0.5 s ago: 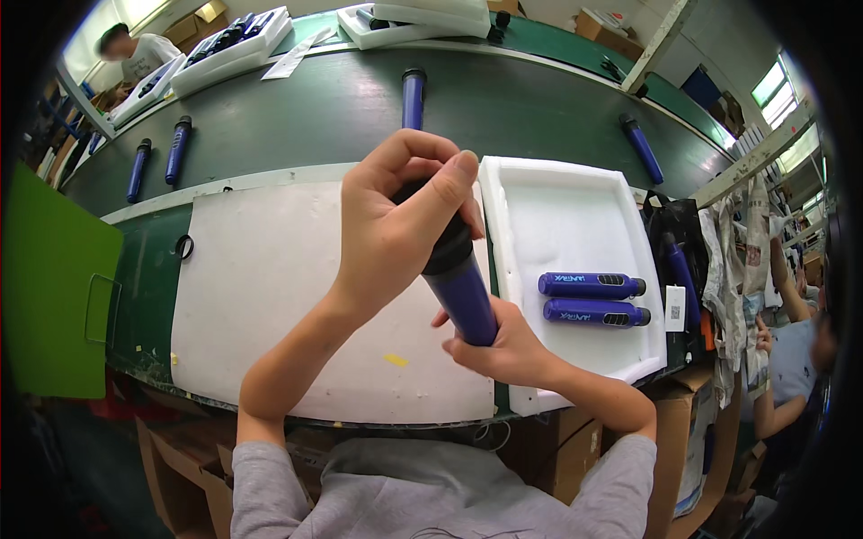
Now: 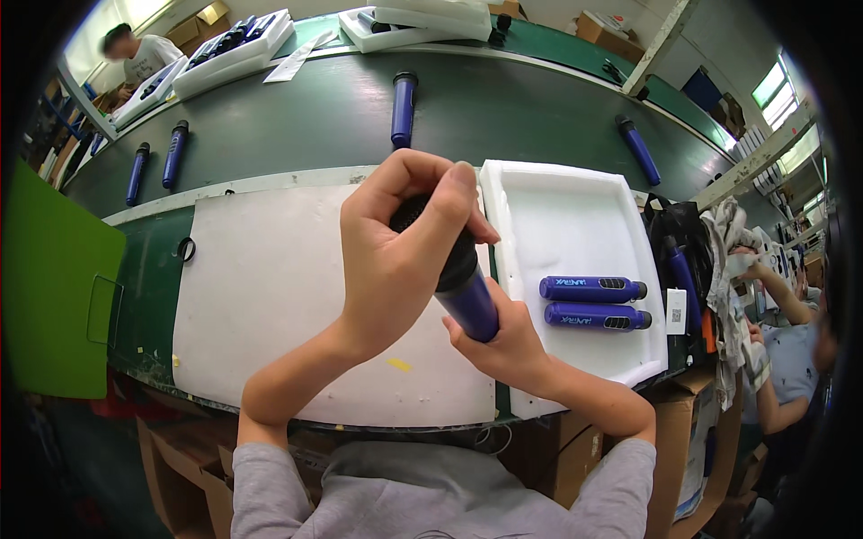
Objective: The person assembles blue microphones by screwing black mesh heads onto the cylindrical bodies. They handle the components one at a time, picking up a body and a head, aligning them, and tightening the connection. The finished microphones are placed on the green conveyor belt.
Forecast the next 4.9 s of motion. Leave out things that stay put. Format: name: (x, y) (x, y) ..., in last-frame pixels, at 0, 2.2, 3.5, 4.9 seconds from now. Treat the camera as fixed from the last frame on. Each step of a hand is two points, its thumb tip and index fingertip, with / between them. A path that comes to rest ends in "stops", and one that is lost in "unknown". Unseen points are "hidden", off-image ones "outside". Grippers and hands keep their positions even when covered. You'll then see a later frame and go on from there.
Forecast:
blue microphone with black mesh head: (456, 276) (454, 258) (445, 236) (404, 106)
left hand: (459, 166)/(467, 192) (479, 163)/(456, 150) (455, 143)/(441, 140) (425, 114)/(401, 102)
right hand: (452, 325)/(463, 306) (451, 345)/(447, 330) (446, 304)/(454, 293) (419, 352)/(419, 341)

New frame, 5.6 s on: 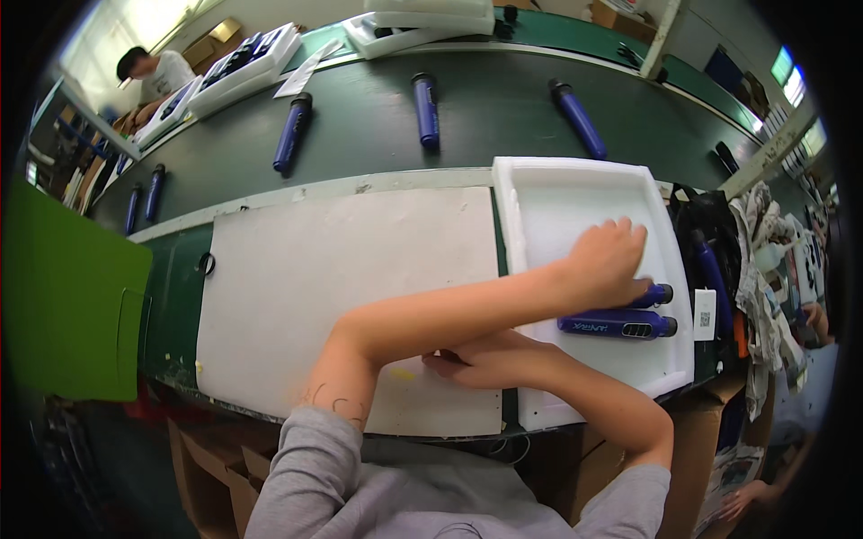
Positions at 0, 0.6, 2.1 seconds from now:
blue cylindrical microphone body: (620, 295) (537, 203) (474, 192)
left hand: (639, 276)/(622, 239) (540, 214)/(537, 191) (517, 220)/(492, 209)
right hand: (437, 368)/(436, 361) (449, 372)/(446, 363) (536, 215)/(548, 195)

